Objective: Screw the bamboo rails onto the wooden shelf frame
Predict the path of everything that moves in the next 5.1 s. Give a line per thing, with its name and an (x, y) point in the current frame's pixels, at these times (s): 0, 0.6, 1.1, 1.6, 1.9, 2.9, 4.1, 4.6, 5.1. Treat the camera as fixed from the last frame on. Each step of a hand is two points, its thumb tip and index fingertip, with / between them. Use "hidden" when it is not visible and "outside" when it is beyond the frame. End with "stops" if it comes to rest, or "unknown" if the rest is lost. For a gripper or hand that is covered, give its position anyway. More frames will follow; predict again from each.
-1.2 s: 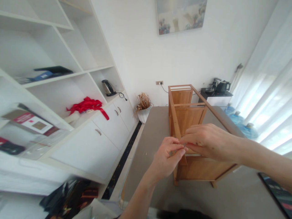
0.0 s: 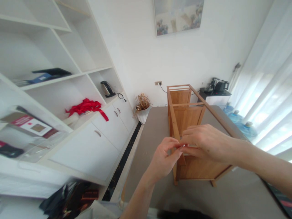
left hand: (182, 150)/(187, 148) (182, 149)/(184, 151) (182, 150)/(185, 150) (182, 150)/(186, 150) (182, 152)/(186, 151) (181, 151)/(185, 152) (182, 153)/(184, 153) (181, 154)/(184, 156) (175, 152)/(178, 149)
right hand: (181, 151)/(187, 151) (181, 142)/(180, 145) (181, 144)/(194, 148) (186, 149)/(181, 150) (182, 148)/(189, 151) (179, 144)/(190, 147) (188, 145)/(182, 148) (191, 145)/(185, 147) (187, 147)/(182, 150)

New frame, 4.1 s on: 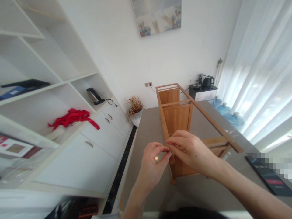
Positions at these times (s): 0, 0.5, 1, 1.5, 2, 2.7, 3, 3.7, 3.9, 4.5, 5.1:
left hand: (169, 153)/(170, 153) (168, 155)/(171, 156) (163, 153)/(166, 150) (171, 160)/(175, 158) (171, 159)/(175, 158) (169, 151)/(171, 154) (169, 151)/(172, 156) (169, 152)/(173, 156) (170, 151)/(175, 153) (173, 150)/(177, 155) (174, 149)/(174, 158)
right hand: (171, 146)/(167, 149) (174, 145)/(169, 148) (171, 147)/(167, 151) (169, 148)/(167, 152) (168, 147)/(167, 153) (173, 149)/(163, 152) (169, 152)/(170, 157) (160, 143)/(164, 147) (164, 141)/(170, 148) (177, 145)/(179, 152) (172, 141)/(178, 147)

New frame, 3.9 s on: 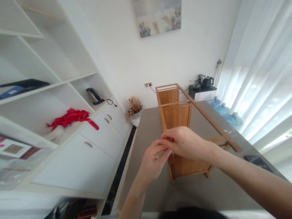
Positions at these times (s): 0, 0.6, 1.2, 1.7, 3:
left hand: (171, 150)/(175, 152) (174, 149)/(177, 154) (174, 148)/(175, 157) (170, 149)/(173, 142) (170, 150)/(173, 145)
right hand: (165, 140)/(171, 148) (177, 144)/(180, 151) (173, 140)/(179, 147) (175, 141)/(179, 150) (179, 144)/(178, 151)

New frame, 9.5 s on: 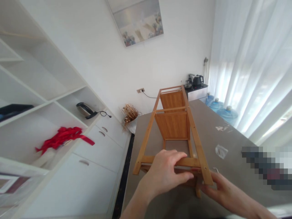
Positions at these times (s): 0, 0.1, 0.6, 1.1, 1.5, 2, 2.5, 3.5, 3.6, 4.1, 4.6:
wooden shelf frame: (173, 131) (173, 131) (177, 126) (180, 126) stops
small clear plastic screw bag: (221, 151) (221, 151) (221, 151) (224, 151) (221, 152) (220, 151) (221, 152) (227, 155) stops
left hand: (192, 171)/(187, 159) (189, 172)/(186, 164) (200, 153)/(197, 150) (210, 151)/(204, 149) (209, 151)/(203, 150) (205, 150)/(201, 148) (207, 152)/(201, 148) (215, 161)/(214, 159) (218, 163)/(215, 160) (226, 173)/(216, 158) (221, 166)/(218, 159)
right hand: (200, 182)/(190, 172) (199, 179)/(189, 170) (214, 159)/(204, 157) (228, 148)/(222, 148) (225, 150)/(223, 153) (223, 151)/(223, 152) (226, 151)/(225, 153) (231, 150)/(222, 152) (231, 153)/(222, 155) (232, 159)/(223, 158) (229, 158)/(220, 153)

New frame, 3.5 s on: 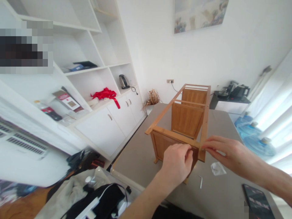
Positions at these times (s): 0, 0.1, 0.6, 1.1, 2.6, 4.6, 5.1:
left hand: (191, 152)/(192, 152) (193, 156)/(194, 154) (196, 167)/(196, 154) (195, 160)/(197, 156) (196, 157)/(197, 158) (196, 154)/(197, 154) (198, 156)/(198, 156)
right hand: (209, 151)/(202, 150) (208, 153)/(201, 152) (207, 159)/(200, 155) stops

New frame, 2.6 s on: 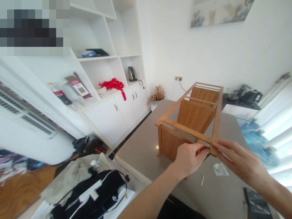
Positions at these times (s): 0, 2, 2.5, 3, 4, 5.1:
left hand: (209, 151)/(209, 152) (209, 149)/(208, 150) (210, 151)/(210, 152) (209, 150)/(210, 153) (223, 152)/(233, 147) (228, 153)/(239, 147)

